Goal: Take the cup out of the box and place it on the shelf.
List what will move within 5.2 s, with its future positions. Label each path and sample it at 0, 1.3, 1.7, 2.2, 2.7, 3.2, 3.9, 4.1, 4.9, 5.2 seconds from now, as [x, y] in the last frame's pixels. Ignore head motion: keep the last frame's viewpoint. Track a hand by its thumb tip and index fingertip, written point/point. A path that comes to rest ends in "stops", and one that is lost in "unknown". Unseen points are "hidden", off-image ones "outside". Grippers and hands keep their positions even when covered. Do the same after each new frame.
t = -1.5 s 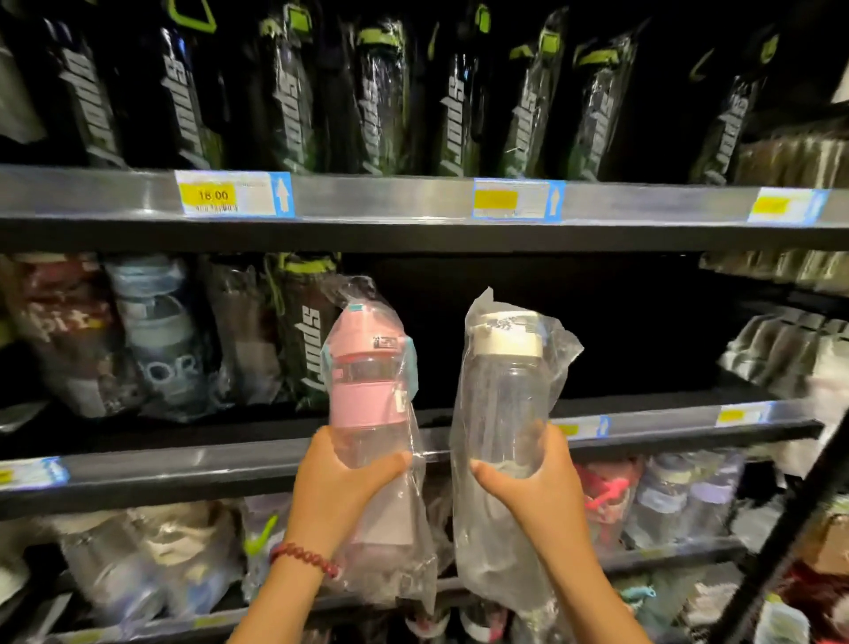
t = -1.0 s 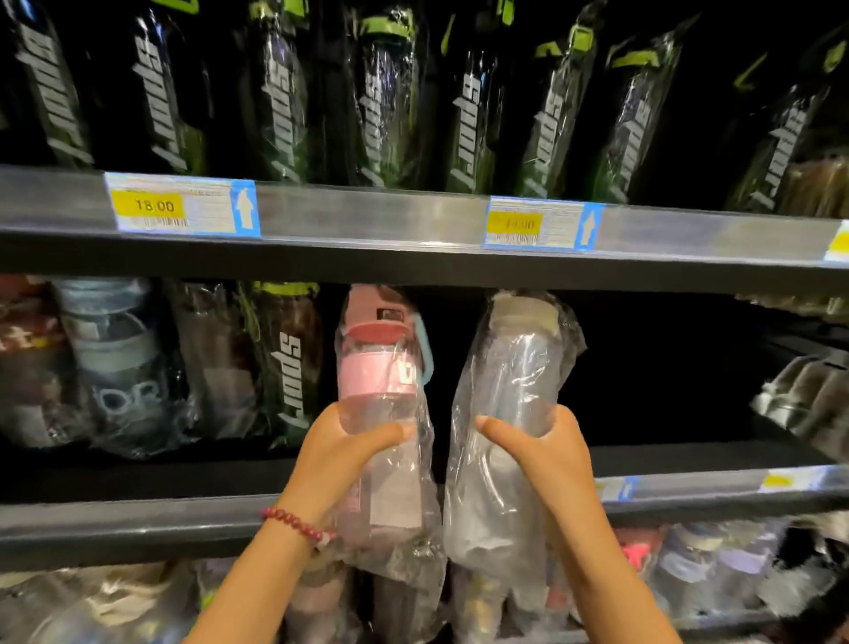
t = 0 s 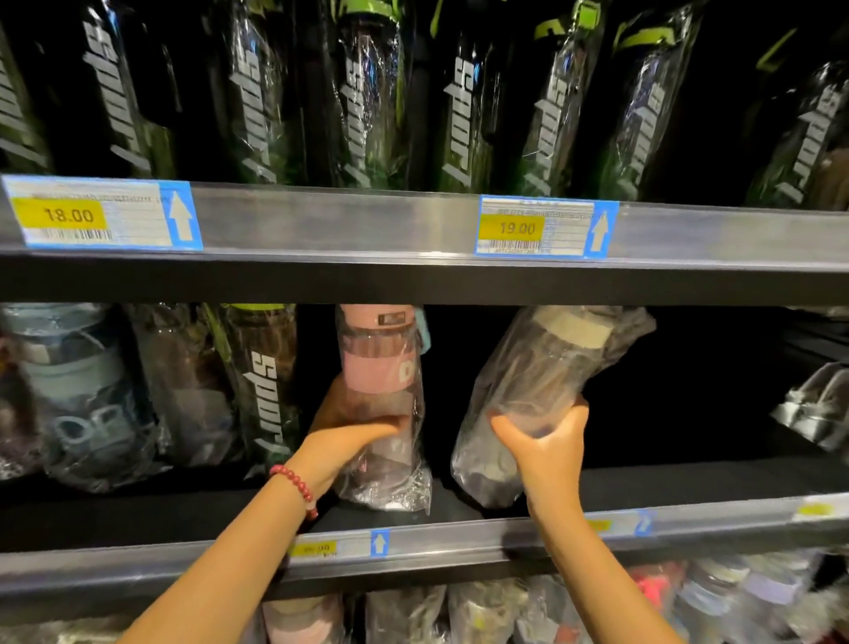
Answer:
pink bottle with pale blue strap: [382, 392] [368, 383] [369, 378] [366, 385] stops
clear bottle with cream lid: [533, 398] [460, 382] [452, 376] [449, 385] stops
left hand: [404, 428]/[379, 384] [384, 434]/[348, 390] [381, 430]/[342, 378] [378, 574]/[345, 481] outside unknown
right hand: [488, 414]/[540, 395] [445, 448]/[470, 417] [432, 439]/[464, 384] [455, 584]/[473, 511] outside outside unknown

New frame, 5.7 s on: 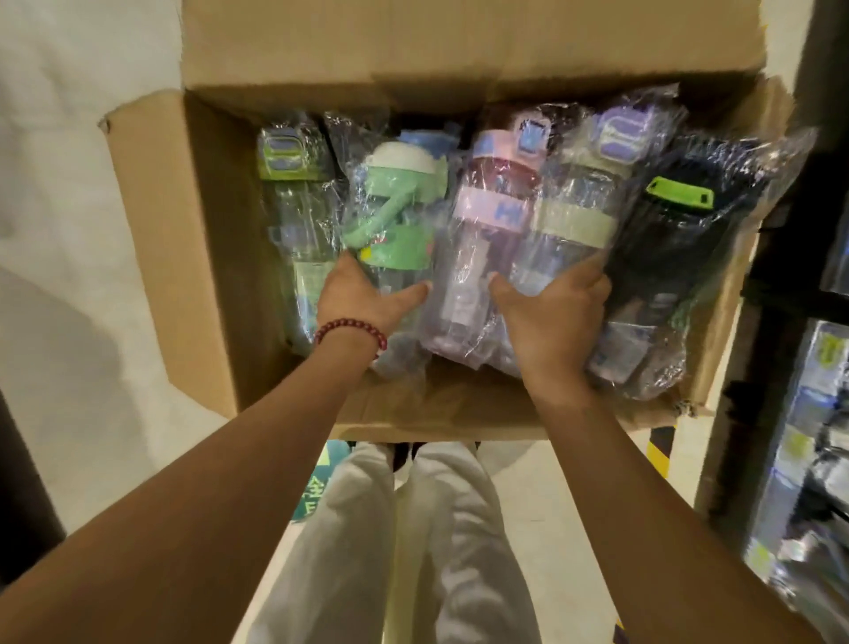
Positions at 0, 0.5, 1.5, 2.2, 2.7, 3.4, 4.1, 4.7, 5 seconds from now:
green bottle with white cap and green strap: [395, 252] [371, 256] [266, 223] hidden hidden hidden hidden hidden hidden
clear bottle with beige lid and purple latch: [568, 239] [548, 246] outside hidden hidden hidden hidden hidden hidden
left hand: [431, 282]/[356, 255] [393, 277]/[334, 253] unknown
right hand: [488, 275]/[601, 252] [533, 237]/[557, 248] outside unknown

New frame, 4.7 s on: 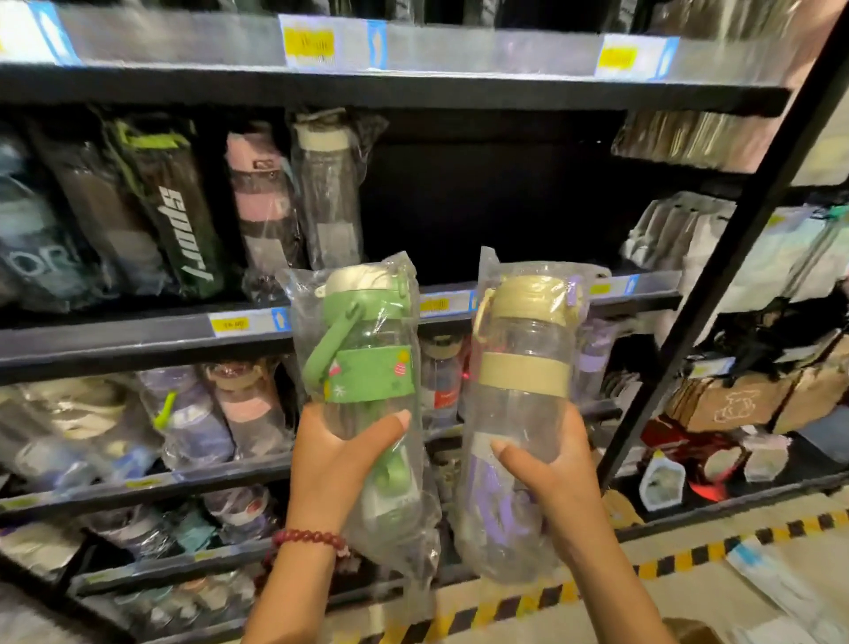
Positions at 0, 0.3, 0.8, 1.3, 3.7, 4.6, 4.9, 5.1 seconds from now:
green bottle with white cap and green strap: [373, 396] [389, 291] [422, 225] [429, 215] [418, 207] [413, 203] hidden hidden
clear bottle with beige lid and purple latch: [519, 418] [484, 297] [502, 217] [522, 204] [468, 199] [466, 227] hidden hidden
left hand: [410, 419]/[385, 381] [417, 302]/[403, 289] [442, 208]/[423, 226] [443, 189]/[434, 192] [430, 247]/[415, 258] [418, 585]/[362, 513] outside outside
right hand: [490, 445]/[524, 392] [469, 315]/[488, 285] [496, 220]/[496, 212] [510, 204]/[511, 216] [460, 251]/[475, 215] [453, 522]/[413, 474] outside/[304, 618] outside

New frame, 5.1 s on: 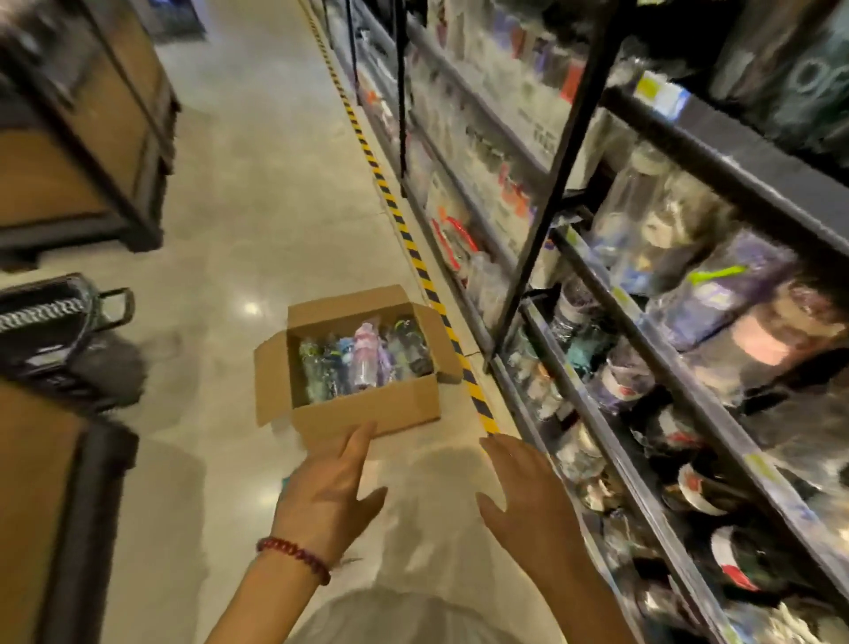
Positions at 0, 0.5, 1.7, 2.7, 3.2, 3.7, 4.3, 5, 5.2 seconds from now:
pink bottle with blue HI lettering: [365, 356] [365, 356] [365, 354] [350, 340] [330, 222] [349, 121] [350, 184] [445, 273] [496, 330]
black bottle with lime latch: [413, 348] [413, 348] [405, 333] [388, 322] [383, 201] [414, 102] [433, 207] [484, 379] [517, 500]
left hand: [386, 513]/[375, 435] [319, 406]/[296, 360] [375, 356]/[354, 348] [364, 336]/[346, 334] [348, 220]/[323, 216] [374, 130]/[339, 122] [364, 189]/[347, 174] [436, 294]/[457, 261] [485, 357]/[510, 318]
right hand: [476, 508]/[480, 446] [390, 411]/[386, 376] [401, 341]/[414, 330] [376, 327]/[396, 317] [371, 217]/[394, 199] [399, 127]/[428, 112] [406, 221]/[450, 200] [455, 349]/[512, 381] [480, 453]/[552, 519]

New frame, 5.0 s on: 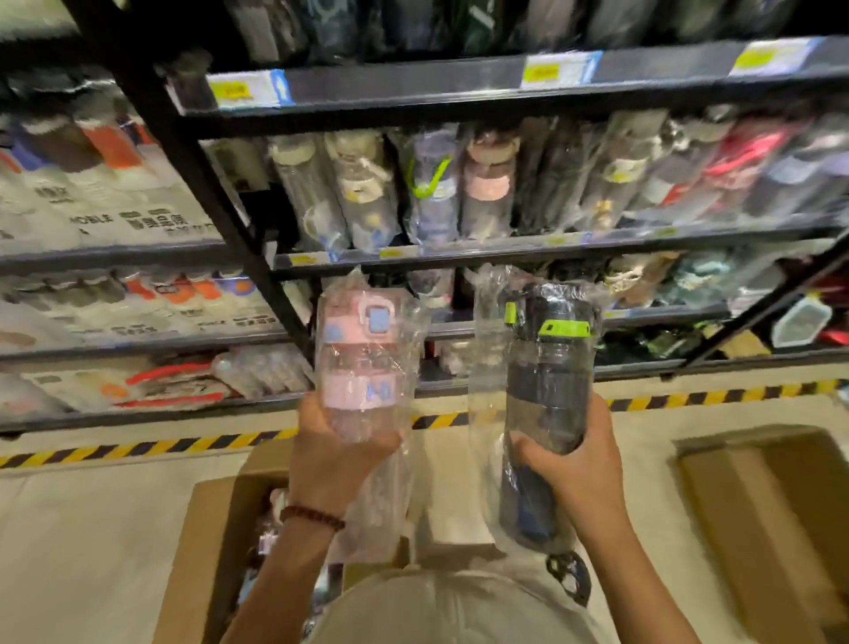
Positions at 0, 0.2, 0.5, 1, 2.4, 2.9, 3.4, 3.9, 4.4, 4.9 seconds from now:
pink bottle with blue HI lettering: [362, 412] [477, 378] [662, 358] [793, 307] outside outside outside outside outside outside
black bottle with lime latch: [547, 412] [728, 416] outside outside outside outside outside outside outside outside
left hand: [405, 434]/[351, 390] [534, 401]/[473, 357] [731, 391]/[675, 339] outside/[822, 274] outside unknown
right hand: [504, 433]/[558, 383] [653, 444]/[714, 398] outside outside outside outside outside outside outside outside

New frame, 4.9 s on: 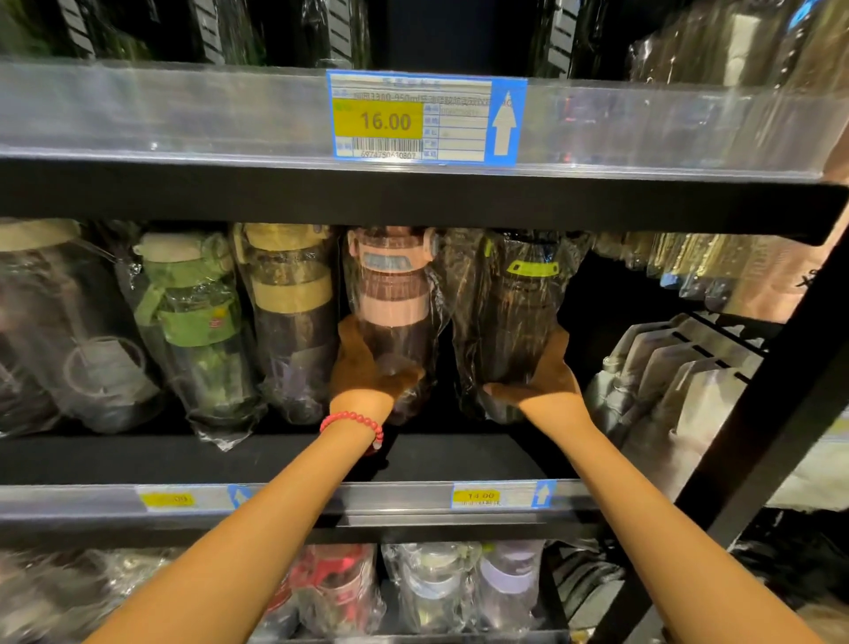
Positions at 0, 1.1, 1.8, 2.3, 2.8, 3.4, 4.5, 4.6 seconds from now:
left hand: [419, 367]/[358, 318] [410, 480]/[353, 396] outside unknown
right hand: [484, 381]/[539, 328] [470, 467]/[484, 399] outside unknown

